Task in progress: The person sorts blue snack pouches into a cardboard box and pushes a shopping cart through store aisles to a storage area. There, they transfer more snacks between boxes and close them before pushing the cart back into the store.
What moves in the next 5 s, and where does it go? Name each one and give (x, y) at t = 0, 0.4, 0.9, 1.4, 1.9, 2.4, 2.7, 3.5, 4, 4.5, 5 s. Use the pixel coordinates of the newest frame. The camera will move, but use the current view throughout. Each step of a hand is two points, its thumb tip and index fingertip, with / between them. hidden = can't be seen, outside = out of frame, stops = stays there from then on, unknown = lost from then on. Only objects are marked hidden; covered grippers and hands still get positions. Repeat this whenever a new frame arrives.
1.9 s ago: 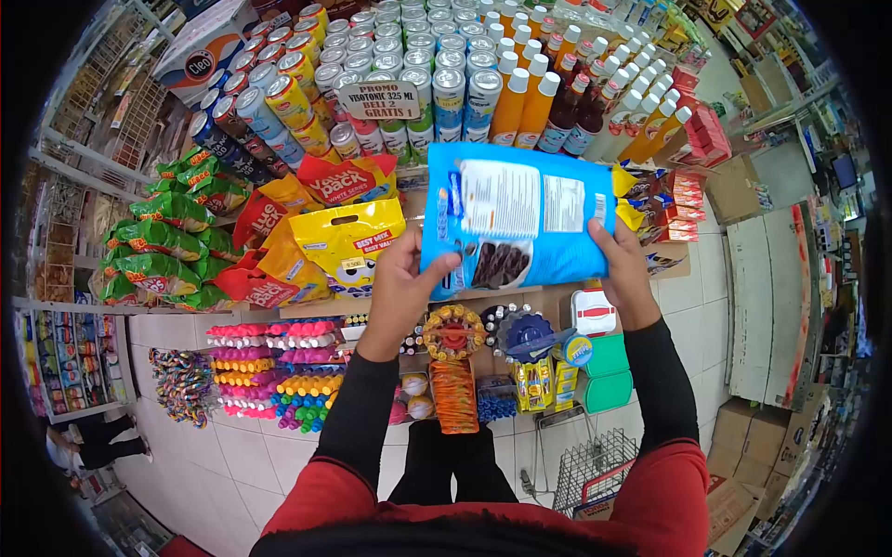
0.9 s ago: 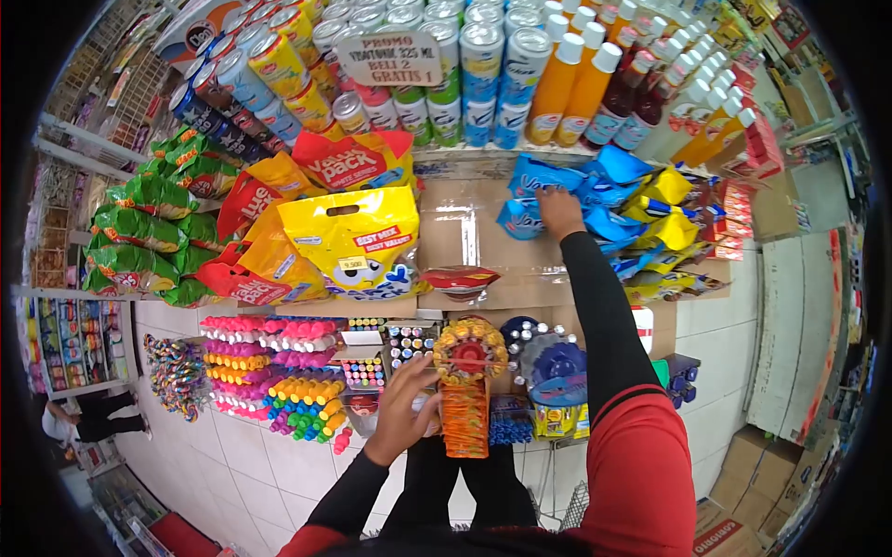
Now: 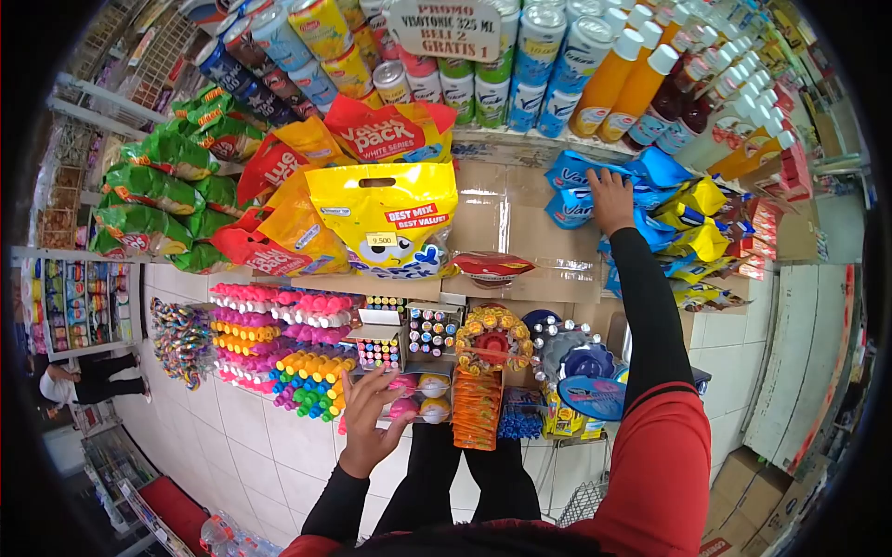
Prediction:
blue Vanilla cookie pouch: hidden hidden hidden outside outside hidden hidden hidden hidden hidden (720, 246)
blue Vanilla cookie pouch: hidden hidden hidden hidden hidden hidden hidden outside outside outside (403, 512)
left hand: (413, 411)/(404, 392) (442, 517)/(444, 505) outside unknown
right hand: (598, 191)/(592, 176) (764, 235)/(773, 193) unknown

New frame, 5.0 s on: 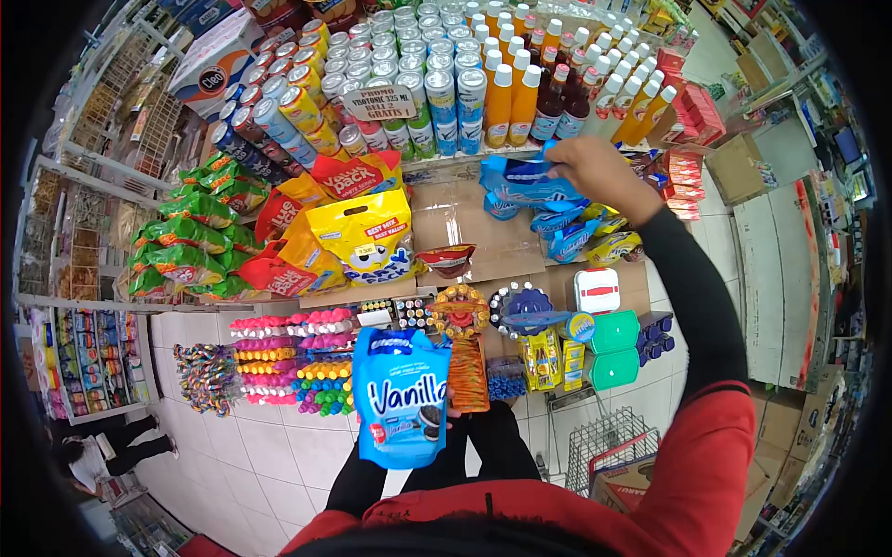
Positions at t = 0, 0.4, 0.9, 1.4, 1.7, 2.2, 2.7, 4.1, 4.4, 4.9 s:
blue Vanilla cookie pouch: (530, 184) (496, 215) (511, 219) stops
blue Vanilla cookie pouch: (401, 397) (379, 408) (396, 388) (493, 327) (521, 240) (516, 247) (522, 248) stops
blue Vanilla cookie pouch: hidden hidden hidden hidden hidden hidden hidden (682, 521) outside outside
left hand: (385, 375)/(445, 381) (374, 380)/(422, 387) (376, 357)/(432, 361) (431, 276)/(503, 263) (365, 291)/(425, 262) (332, 367)/(382, 346) (331, 377)/(385, 355) (530, 537)/(534, 526) outside/(558, 549) (563, 527)/(581, 513)
right hand: (554, 175)/(552, 164) (509, 202)/(501, 200) (520, 209)/(519, 209) (515, 273)/(501, 261) (565, 218)/(544, 214) (521, 239)/(516, 238) (532, 237)/(525, 232) (658, 521)/(662, 523) outside outside

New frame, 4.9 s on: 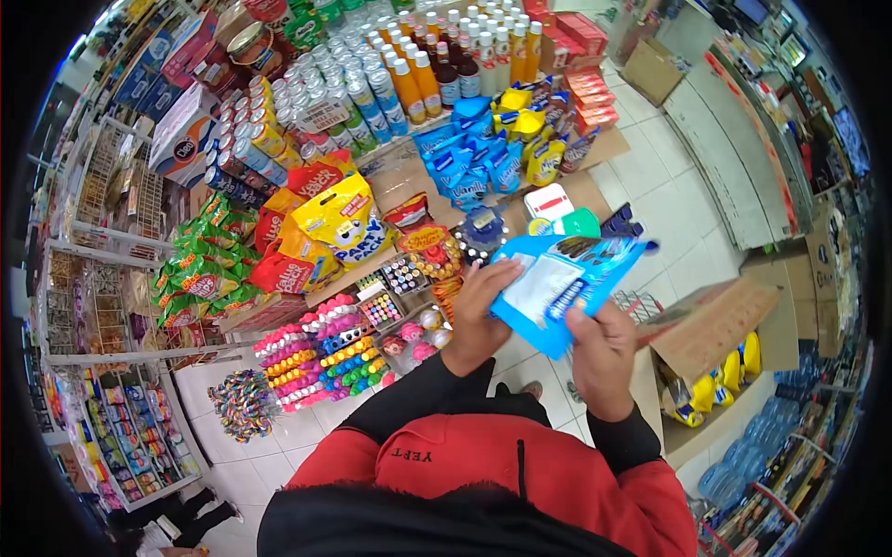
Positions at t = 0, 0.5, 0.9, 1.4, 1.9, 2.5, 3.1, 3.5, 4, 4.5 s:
blue Vanilla cookie pouch: (467, 187) (467, 187) (473, 183) (431, 170) (390, 173) (383, 183) (411, 163) (415, 175) (397, 207) (445, 151)
blue Vanilla cookie pouch: (560, 283) (485, 174) (511, 123) (480, 171) (457, 173) (459, 185) (463, 184) (466, 184) stops
left hand: (527, 305)/(518, 265) (454, 184)/(455, 165) (466, 176)/(457, 171) (419, 151)/(415, 153) (368, 159)/(365, 165) (360, 173)/(362, 176) (381, 154)/(386, 158) (370, 161)/(379, 163) (367, 196)/(374, 204) (399, 178)/(405, 176)
right hand: (585, 313)/(577, 297) (531, 176)/(527, 164) (536, 130)/(537, 125) (498, 167)/(493, 168) (462, 156)/(458, 160) (469, 180)/(467, 182) (462, 153)/(456, 153) (459, 155)/(448, 155) (463, 198)/(428, 205) (485, 119)/(479, 111)

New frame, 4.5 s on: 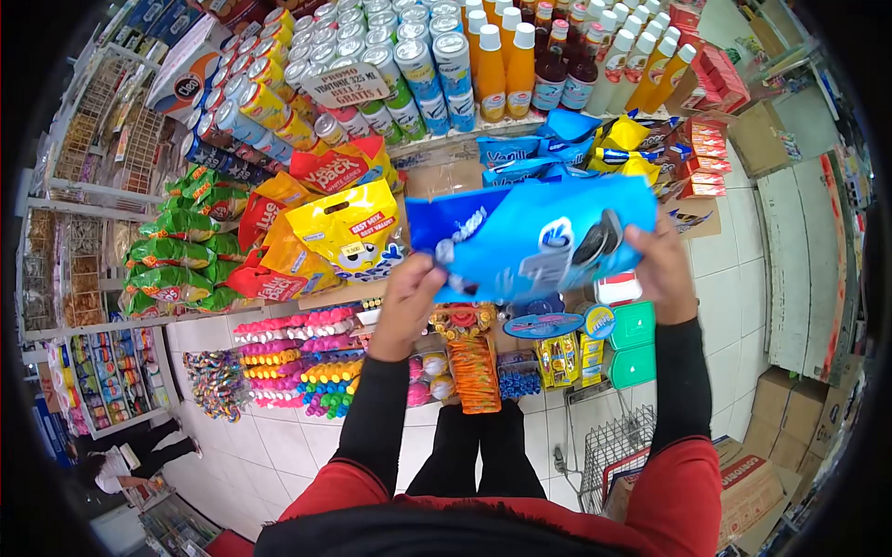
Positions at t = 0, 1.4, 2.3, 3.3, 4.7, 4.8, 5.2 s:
blue Vanilla cookie pouch: hidden hidden (715, 535) outside (563, 151) (553, 150) (533, 159)
left hand: (437, 274)/(450, 265) (476, 211)/(490, 226) (521, 531)/(525, 527) outside/(484, 549) (501, 194)/(492, 185) (502, 187)/(497, 190) (502, 194)/(495, 180)
right hand: (629, 229)/(618, 195) (702, 284)/(693, 256) (677, 539)/(681, 537) outside (607, 153)/(609, 142) (592, 148)/(596, 137) (556, 160)/(554, 134)

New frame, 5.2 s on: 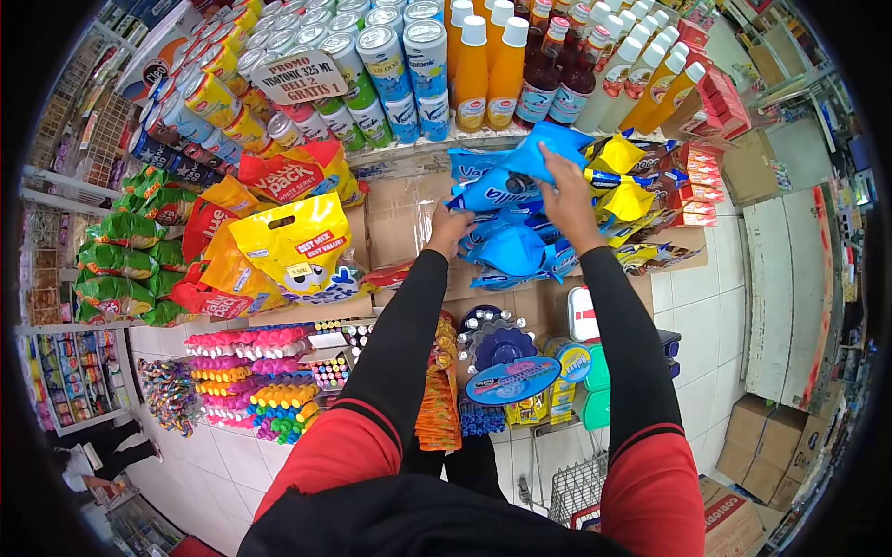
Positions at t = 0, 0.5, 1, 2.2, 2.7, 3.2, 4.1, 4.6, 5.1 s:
blue Vanilla cookie pouch: (513, 178) (487, 192) stops
left hand: (473, 216)/(466, 199) (464, 211)/(462, 194) (465, 199)/(450, 203) (529, 210)/(507, 174) (493, 334)/(491, 304) (446, 373)/(445, 343) outside/(445, 554) outside outside
right hand: (540, 182)/(541, 150) (482, 221)/(479, 207) (565, 191)/(565, 191) (572, 170)/(569, 166) (601, 252)/(577, 270) (569, 276)/(543, 285) unknown

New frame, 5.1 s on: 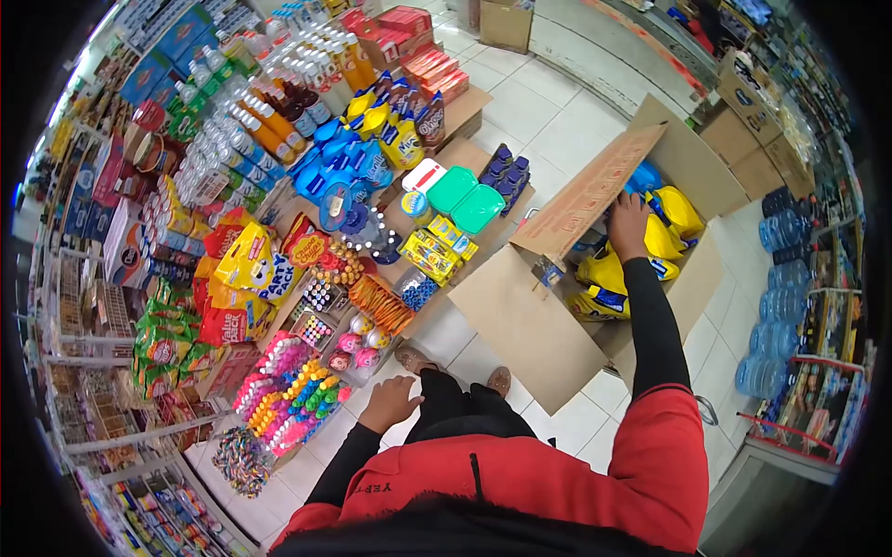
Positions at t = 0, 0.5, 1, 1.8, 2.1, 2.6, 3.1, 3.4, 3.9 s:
blue Vanilla cookie pouch: (641, 181) (613, 212) (242, 208) (265, 246) (257, 230) (262, 206) (307, 111) (285, 117) (282, 161)
left hand: (422, 399)/(413, 379) (392, 351)/(391, 329) (268, 236)/(319, 224) (247, 275)/(250, 266) (233, 252)/(243, 253) (233, 178)/(235, 178) (273, 176)/(268, 179) (303, 179)/(284, 174) (312, 183)/(300, 179)
right hand: (615, 212)/(614, 204) (671, 197)/(668, 184) (281, 206)/(271, 199) (282, 201)/(286, 198) (284, 210)/(285, 201) (313, 183)/(310, 189) (332, 102)/(327, 106) (300, 108)/(302, 105) (289, 154)/(283, 154)

